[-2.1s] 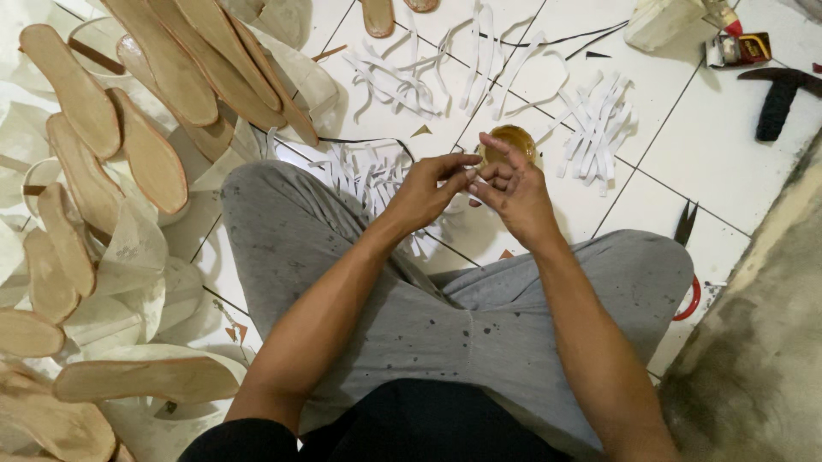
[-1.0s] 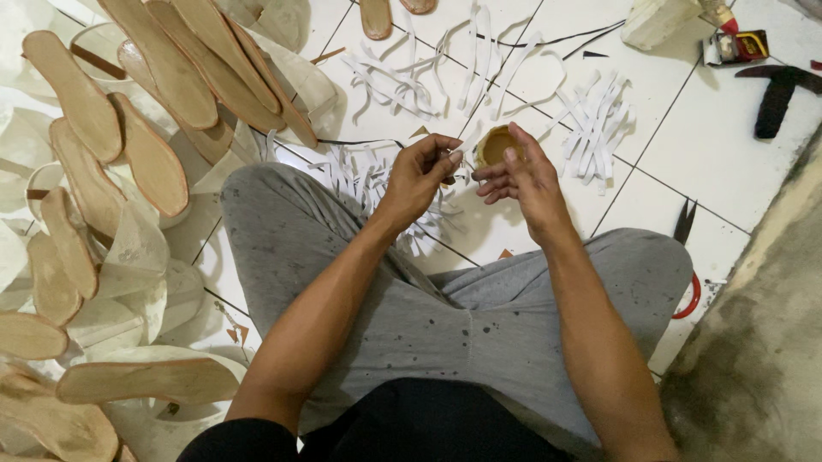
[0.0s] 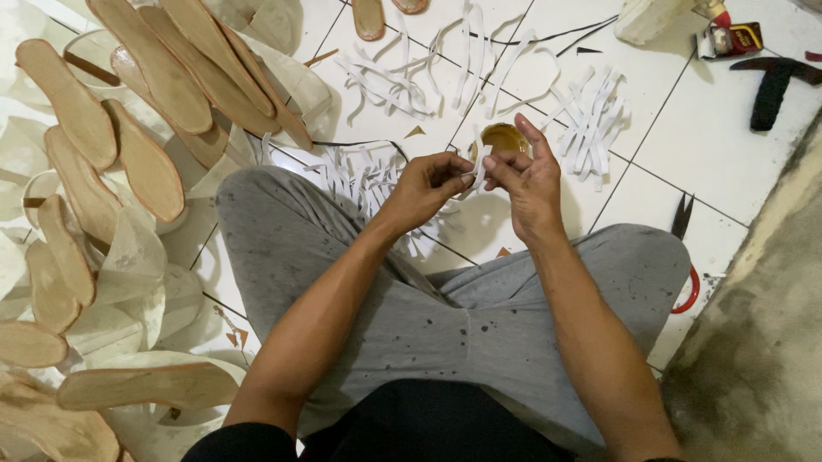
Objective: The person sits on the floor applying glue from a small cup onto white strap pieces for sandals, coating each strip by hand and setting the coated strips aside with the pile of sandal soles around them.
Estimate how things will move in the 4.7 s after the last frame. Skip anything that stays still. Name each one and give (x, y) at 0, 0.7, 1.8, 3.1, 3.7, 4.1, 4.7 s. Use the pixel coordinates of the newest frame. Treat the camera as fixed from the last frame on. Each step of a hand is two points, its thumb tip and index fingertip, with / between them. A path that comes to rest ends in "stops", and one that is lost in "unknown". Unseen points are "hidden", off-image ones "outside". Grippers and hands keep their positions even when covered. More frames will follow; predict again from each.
white strap strip: (480, 167) (460, 175) (454, 186) (450, 171) (443, 159) (437, 178) (444, 182)
left hand: (468, 180)/(472, 173) (456, 159)/(465, 161) (458, 164)/(460, 154) (455, 165)/(464, 151) (442, 144)/(434, 119) (425, 137)/(407, 115) (428, 140)/(407, 107)
right hand: (487, 162)/(516, 117) (474, 167)/(506, 118) (508, 153)/(511, 117) (503, 170)/(460, 142) (474, 169)/(497, 114) (444, 199)/(463, 140) (451, 200)/(462, 135)

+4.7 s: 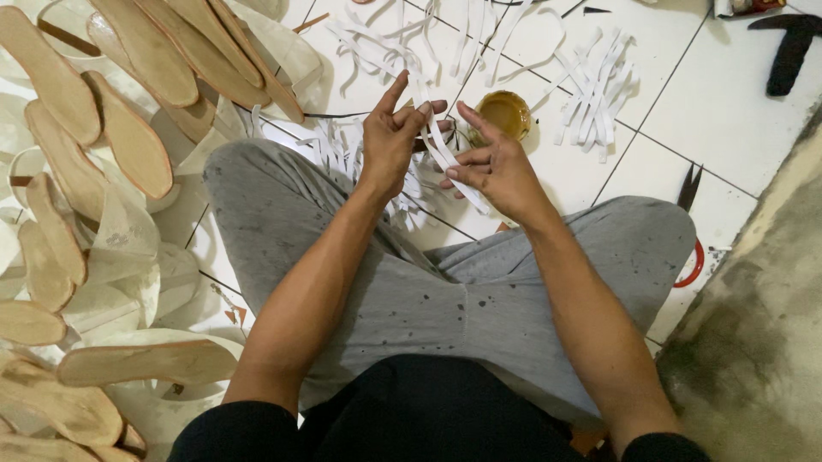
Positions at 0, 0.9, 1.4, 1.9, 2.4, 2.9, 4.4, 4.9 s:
white strap strip: (442, 154) (462, 166) (475, 156) hidden hidden hidden hidden hidden
white strap strip: hidden hidden hidden hidden hidden hidden (448, 98) (467, 128)
left hand: (425, 110)/(403, 75) (460, 135)/(461, 150) (459, 136)/(469, 141) (442, 140)/(449, 128) (475, 211)/(487, 199) (390, 120)/(404, 92) (423, 107)/(432, 99) (451, 131)/(460, 134)
right hand: (449, 172)/(461, 104) (454, 161)/(479, 94) (475, 142)/(513, 74) (607, 104)/(693, 59) (459, 113)/(507, 58) (501, 105)/(543, 58) (457, 162)/(468, 95) (474, 125)/(504, 75)

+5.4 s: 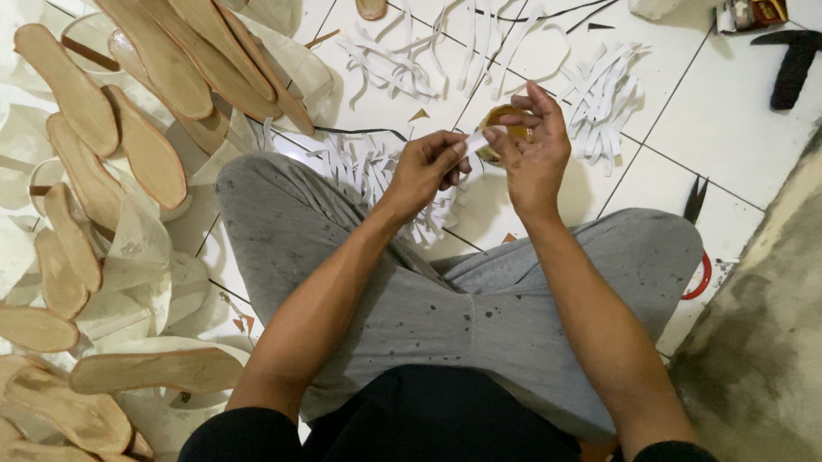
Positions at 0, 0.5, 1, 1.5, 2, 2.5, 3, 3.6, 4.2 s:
white strap strip: (473, 144) (469, 149) (466, 161) (451, 167) (447, 159) (451, 159) (432, 144) (441, 141) (459, 131)
left hand: (461, 145)/(471, 145) (461, 147)/(470, 147) (466, 156)/(470, 155) (456, 149)/(460, 151) (452, 144)/(456, 139) (455, 148)/(458, 133) (415, 112)/(407, 94) (394, 115)/(362, 92) (434, 136)/(442, 120)
right hand: (484, 134)/(523, 85) (485, 136)/(507, 94) (476, 145)/(500, 97) (524, 139)/(515, 103) (526, 155)/(504, 143) (509, 147)/(461, 112) (435, 173)/(466, 110) (482, 135)/(514, 82) (481, 175)/(482, 123)

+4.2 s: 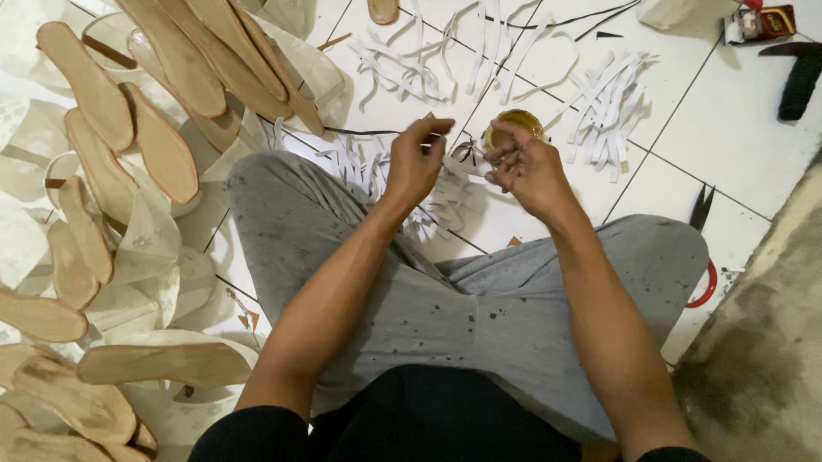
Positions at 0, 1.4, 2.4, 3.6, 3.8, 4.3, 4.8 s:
white strap strip: (467, 136) (497, 146) (500, 161) (466, 161) (468, 155) (457, 71) (525, 47)
left hand: (443, 140)/(450, 124) (479, 161)/(483, 166) (495, 164)/(507, 163) (470, 146)/(477, 130) (468, 149)/(471, 130) (459, 76)/(450, 26) (538, 15)/outside
right hand: (488, 180)/(491, 128) (516, 136)/(562, 83) (512, 136)/(552, 93) (531, 156)/(480, 122) (535, 154)/(489, 111) (570, 133)/(570, 93) (599, 130)/(625, 93)

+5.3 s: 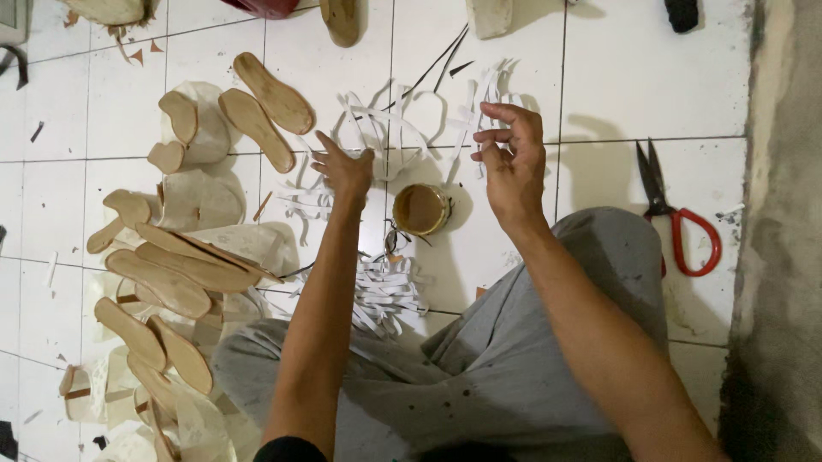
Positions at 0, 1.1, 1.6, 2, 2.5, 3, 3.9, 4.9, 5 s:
white strap strip: hidden hidden hidden hidden hidden hidden (343, 225) (289, 255) (290, 259)
left hand: (375, 152)/(313, 131) (353, 243)/(277, 203) (367, 234)/(316, 189) (380, 239)/(313, 196) (372, 236)/(369, 225) (331, 225)/(325, 210) (324, 215)/(325, 211) (259, 256)/(256, 245) (262, 254)/(257, 241)
right hand: (490, 146)/(487, 112) (471, 132)/(472, 96) (465, 140)/(467, 100) (467, 138)/(468, 97) (443, 160)/(431, 133) (403, 253)/(366, 229) (398, 228)/(383, 181) (412, 295)/(364, 257) (411, 287)/(373, 251)

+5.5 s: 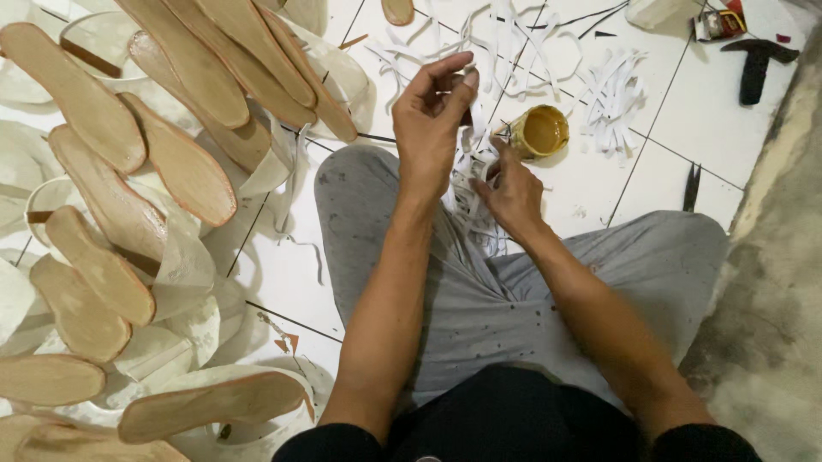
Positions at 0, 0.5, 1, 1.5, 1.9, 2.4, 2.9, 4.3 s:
white strap strip: (475, 115) (487, 149) (490, 152) (481, 161) (476, 179) (489, 167) (491, 163) (491, 174)
white strap strip: hidden (525, 134) (531, 135) (503, 144) (517, 152) (503, 160) (498, 168) (497, 187)
left hand: (471, 79)/(467, 59) (488, 131)/(499, 116) (486, 153)/(485, 149) (483, 159)/(484, 152) (487, 158)/(493, 165) (493, 156)/(497, 159) (483, 152)/(488, 149) (485, 164)/(489, 161)
right hand: (479, 177)/(497, 138) (520, 145)/(559, 99) (512, 156)/(557, 111) (500, 165)/(549, 111) (496, 172)/(553, 110) (509, 159)/(548, 111) (508, 163)/(530, 121) (517, 155)/(545, 107)

